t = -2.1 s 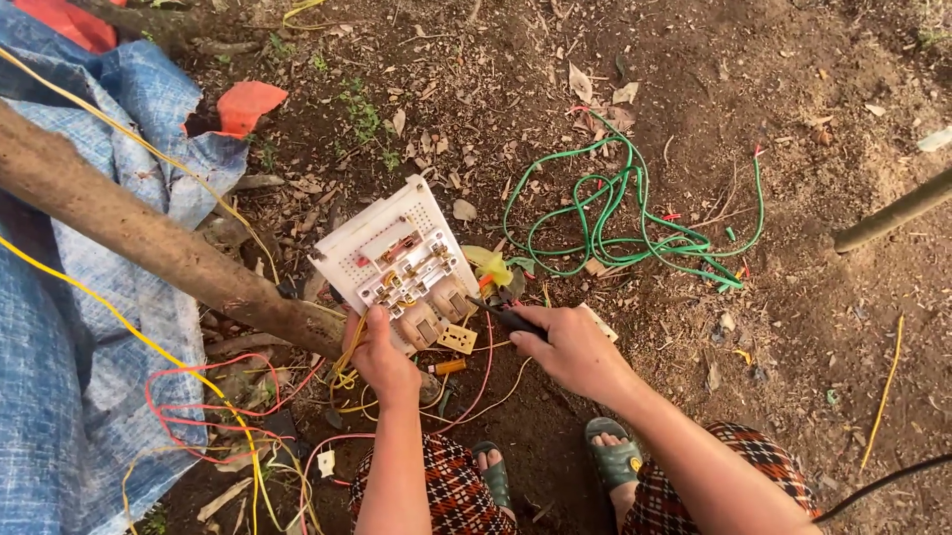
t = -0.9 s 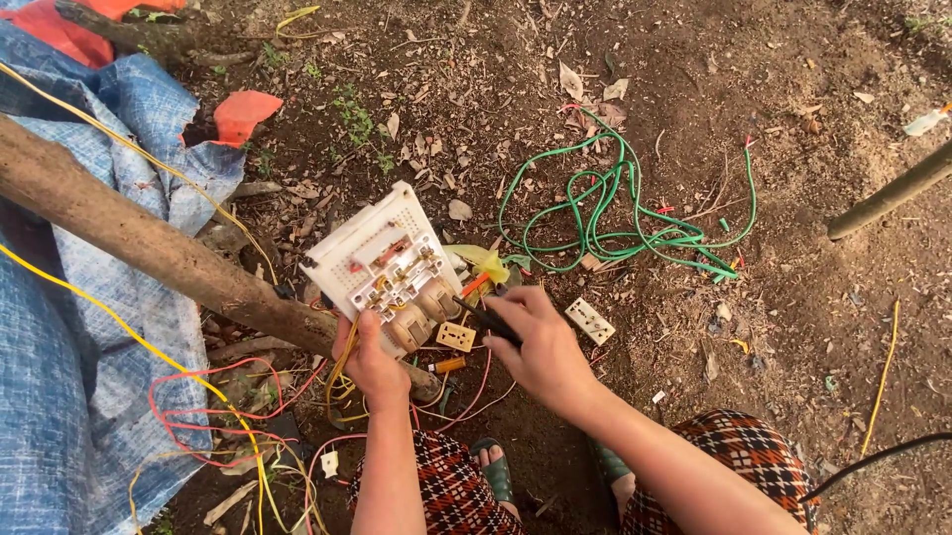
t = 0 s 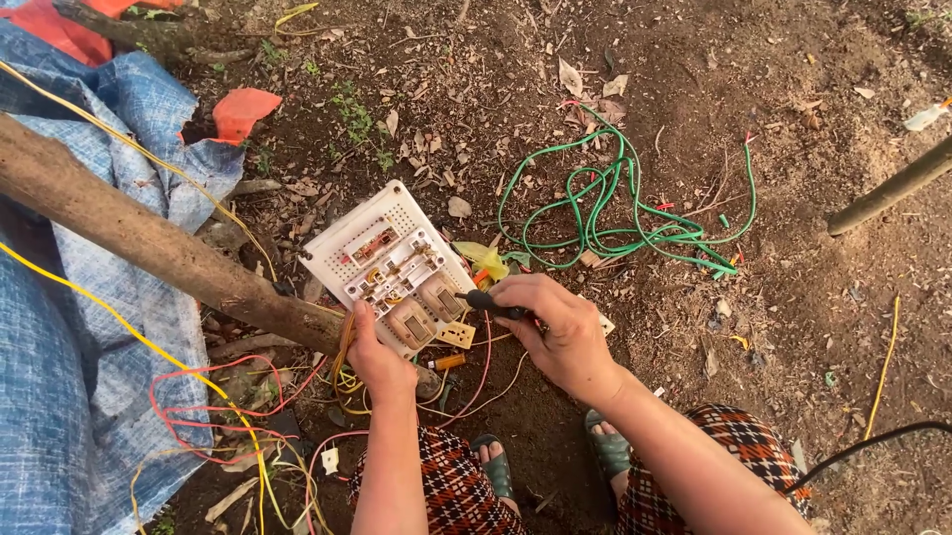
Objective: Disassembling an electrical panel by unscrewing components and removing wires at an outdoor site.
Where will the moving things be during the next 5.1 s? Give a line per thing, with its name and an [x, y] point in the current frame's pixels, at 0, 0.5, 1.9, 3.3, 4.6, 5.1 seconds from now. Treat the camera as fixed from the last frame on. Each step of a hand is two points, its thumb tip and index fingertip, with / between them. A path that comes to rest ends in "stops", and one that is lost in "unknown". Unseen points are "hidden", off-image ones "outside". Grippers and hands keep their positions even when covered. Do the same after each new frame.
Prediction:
black-handled screwdriver: [491, 303] [487, 302] [500, 317] [478, 310] [495, 330] [494, 319]
left hand: [362, 302]/[369, 304] [364, 300]/[373, 302] [352, 300]/[362, 300] [350, 295]/[368, 298] [335, 301]/[354, 298] [339, 302]/[354, 301]
right hand: [497, 313]/[491, 299] [501, 316]/[494, 304] [509, 335]/[506, 313] [512, 339]/[486, 306] [502, 329]/[492, 304] [497, 332]/[486, 309]

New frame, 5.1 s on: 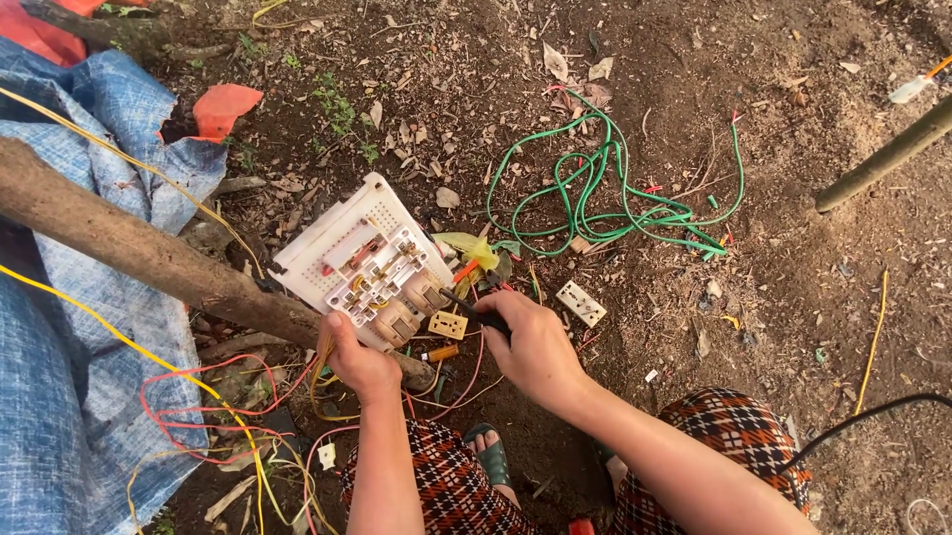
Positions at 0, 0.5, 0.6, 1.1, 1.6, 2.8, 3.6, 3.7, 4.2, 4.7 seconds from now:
white electrical switch panel: [364, 262] [358, 260] [359, 263] [376, 268] [390, 270] [395, 271] stops
black-handled screwdriver: [485, 317] [481, 309] [483, 298] [465, 304] [478, 310] [476, 305] [471, 301] [470, 300] stops
left hand: [329, 304]/[345, 302] [329, 312]/[349, 311] [321, 298]/[344, 294] [335, 300]/[360, 298] [348, 291]/[372, 291] [348, 294]/[371, 291] [349, 292]/[375, 289] [346, 292]/[372, 289] [353, 291]/[378, 289] [354, 288]/[380, 285]
right hand: [488, 329]/[477, 307] [477, 324]/[480, 306] [477, 316]/[490, 293] [473, 318]/[469, 314] [467, 321]/[452, 299] [472, 325]/[468, 302] [481, 315]/[454, 312] [466, 335]/[448, 315] [477, 315]/[461, 309] [479, 314]/[464, 313]

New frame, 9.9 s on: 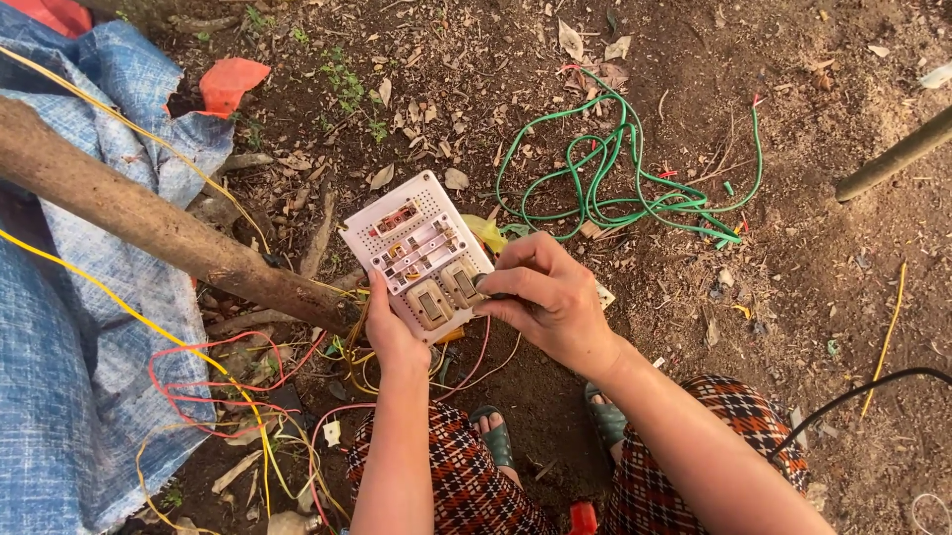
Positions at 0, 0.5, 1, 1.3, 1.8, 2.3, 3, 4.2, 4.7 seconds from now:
right hand: [480, 305]/[479, 287] [490, 291]/[475, 281] [487, 291]/[470, 286] [478, 307]/[478, 289] [490, 287]/[472, 280] [499, 278]/[478, 267] [483, 297]/[476, 282] [491, 291]/[479, 284] [492, 292]/[480, 285]

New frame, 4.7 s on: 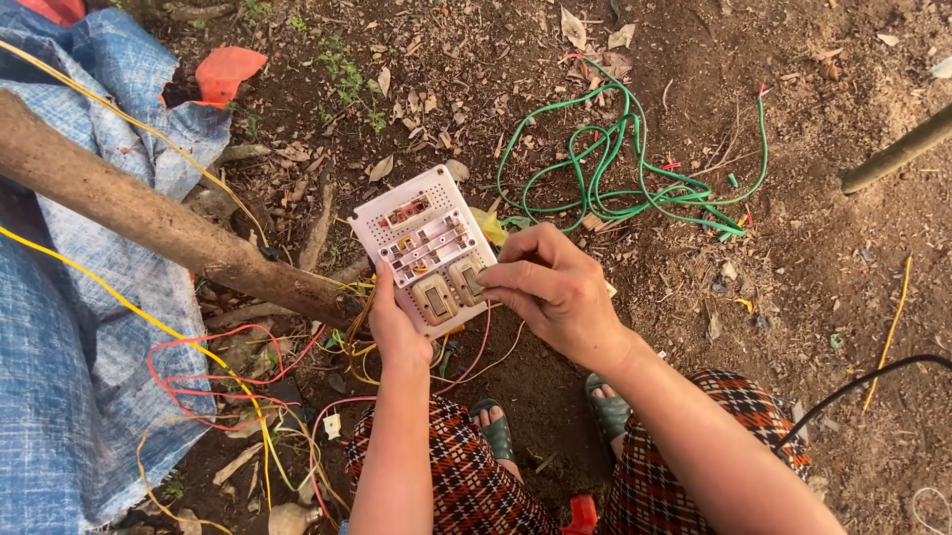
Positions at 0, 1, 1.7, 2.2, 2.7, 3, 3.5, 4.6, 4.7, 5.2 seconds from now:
white electrical switch panel: [428, 253] [425, 249] [428, 250] [427, 251] [432, 252] [433, 251] [434, 250] [425, 283] [425, 283] [437, 270]
black-handled screwdriver: [489, 278] [565, 221] hidden hidden hidden hidden hidden hidden hidden [614, 202]
left hand: [377, 258]/[403, 264] [371, 255]/[397, 257] [379, 257]/[402, 258] [377, 260]/[402, 259] [381, 259]/[406, 260] [383, 258]/[406, 260] [383, 253]/[402, 259] [349, 319]/[383, 293] [350, 320]/[382, 294] [380, 285]/[409, 277]
right hand: [492, 286]/[480, 280] [571, 208]/[550, 203] [479, 275]/[485, 270] [478, 280]/[480, 268] [479, 279]/[481, 275] [479, 272]/[481, 273] [486, 262]/[483, 268] [666, 252]/[664, 252] [667, 252]/[666, 248] [590, 211]/[598, 185]

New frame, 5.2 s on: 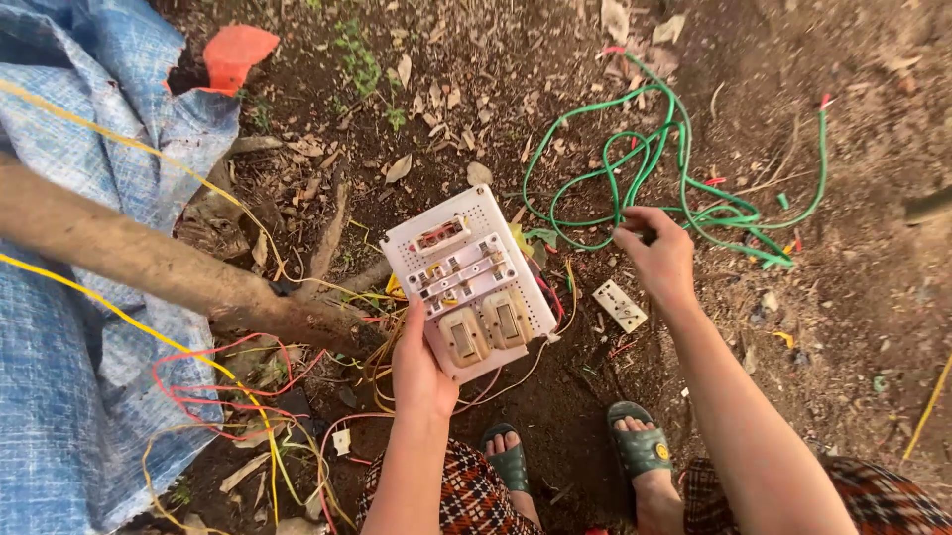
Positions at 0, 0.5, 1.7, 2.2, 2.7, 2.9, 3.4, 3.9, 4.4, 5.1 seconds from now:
left hand: [415, 295]/[438, 290] [448, 289]/[468, 301] [449, 287]/[466, 300] [470, 297]/[466, 294] [472, 299]/[461, 287] [470, 304]/[463, 292] [471, 305]/[456, 288] [476, 311]/[458, 287] [469, 312]/[452, 288] [464, 317]/[443, 282]
right hand: [615, 238]/[624, 214] [527, 346]/[512, 289] [534, 339]/[515, 292] [504, 338]/[535, 267] [511, 335]/[530, 269] [510, 335]/[529, 268] [509, 340]/[527, 261] [500, 348]/[527, 261] [498, 344]/[527, 263] [494, 338]/[529, 263]

